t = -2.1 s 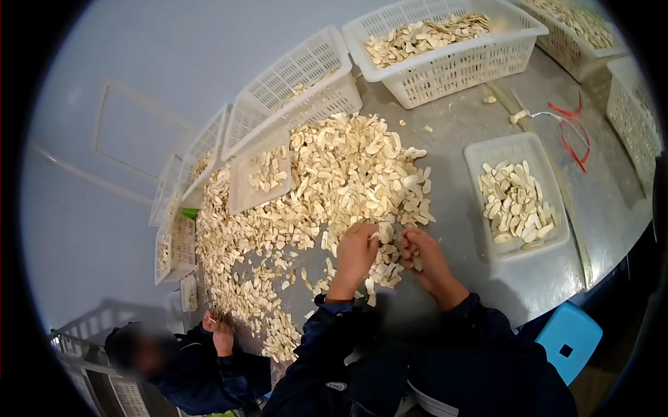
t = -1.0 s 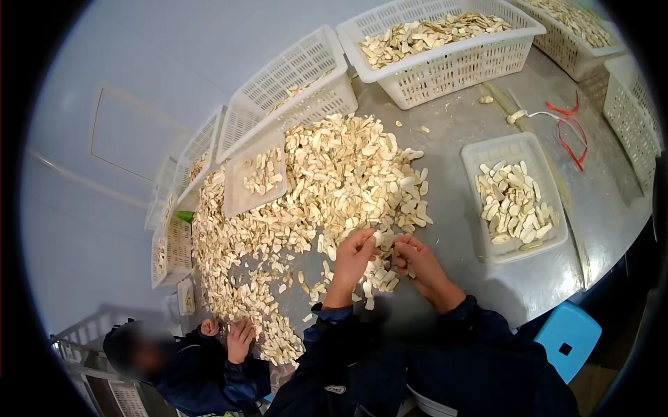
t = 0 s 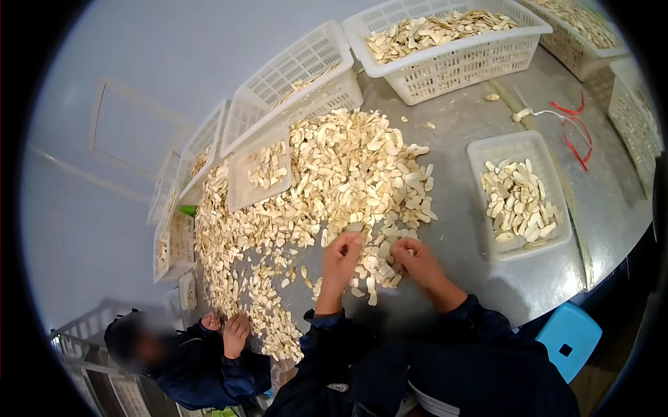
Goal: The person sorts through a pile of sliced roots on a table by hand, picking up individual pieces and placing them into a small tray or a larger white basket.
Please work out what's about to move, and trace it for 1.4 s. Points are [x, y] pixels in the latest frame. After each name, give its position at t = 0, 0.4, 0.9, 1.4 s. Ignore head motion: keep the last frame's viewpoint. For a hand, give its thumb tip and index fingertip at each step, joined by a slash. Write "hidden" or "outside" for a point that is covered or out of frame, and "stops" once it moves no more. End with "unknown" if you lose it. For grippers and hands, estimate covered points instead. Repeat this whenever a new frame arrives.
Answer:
left hand: [358, 240]/[360, 240] [353, 230]/[353, 220] [337, 240]/[335, 232] [365, 244]/[364, 238]
right hand: [393, 248]/[390, 252] [405, 238]/[401, 237] [404, 238]/[399, 240] [395, 244]/[390, 244]

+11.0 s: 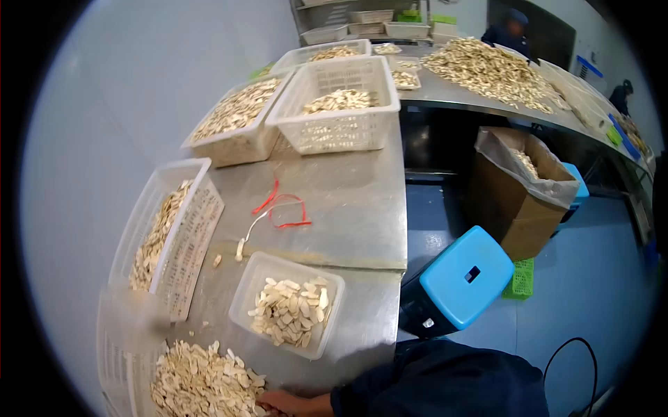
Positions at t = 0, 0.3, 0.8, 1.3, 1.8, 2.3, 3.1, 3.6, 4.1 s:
handful of pale root slices: hidden [276, 409] [272, 411] [276, 412] [277, 413] [278, 413] [279, 414] outside outside
left hand: [265, 414]/[278, 416] outside outside outside outside outside outside outside outside

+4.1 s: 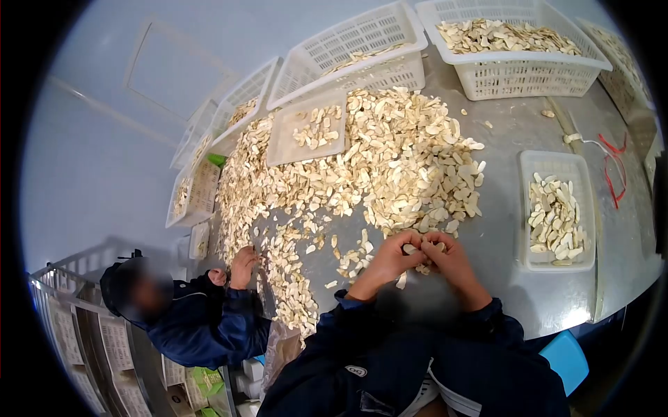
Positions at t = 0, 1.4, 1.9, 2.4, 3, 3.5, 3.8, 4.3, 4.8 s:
long pale root slice: hidden hidden hidden hidden hidden hidden [369, 212] [348, 222] hidden
left hand: [426, 253]/[423, 249] [361, 216]/[355, 214] [362, 203]/[364, 201] [369, 205]/[366, 207] [357, 219]/[350, 227] [373, 212]/[376, 200] [370, 217]/[365, 220] [347, 220]/[354, 223] [372, 221]/[370, 218]

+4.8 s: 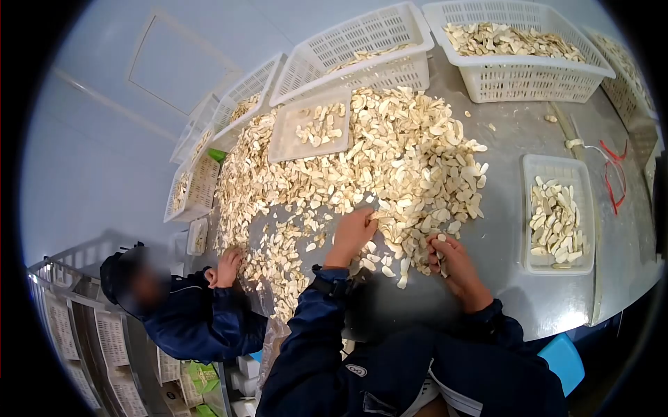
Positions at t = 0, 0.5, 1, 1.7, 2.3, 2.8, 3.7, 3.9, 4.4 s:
narrow pale root slice: hidden hidden [367, 223] [402, 256] [416, 248] [379, 235] hidden hidden hidden
left hand: [374, 220]/[372, 217] [371, 219]/[369, 217] [376, 223]/[373, 217] [412, 243]/[415, 237] [416, 249]/[420, 243] [376, 237]/[378, 228] [382, 215]/[381, 214] [373, 215]/[372, 216] [370, 240]/[375, 236]
right hand: [434, 242]/[428, 242] [433, 242]/[427, 242] [434, 242]/[428, 243] [425, 249]/[422, 247] [422, 252]/[424, 250] [430, 244]/[431, 243] stops

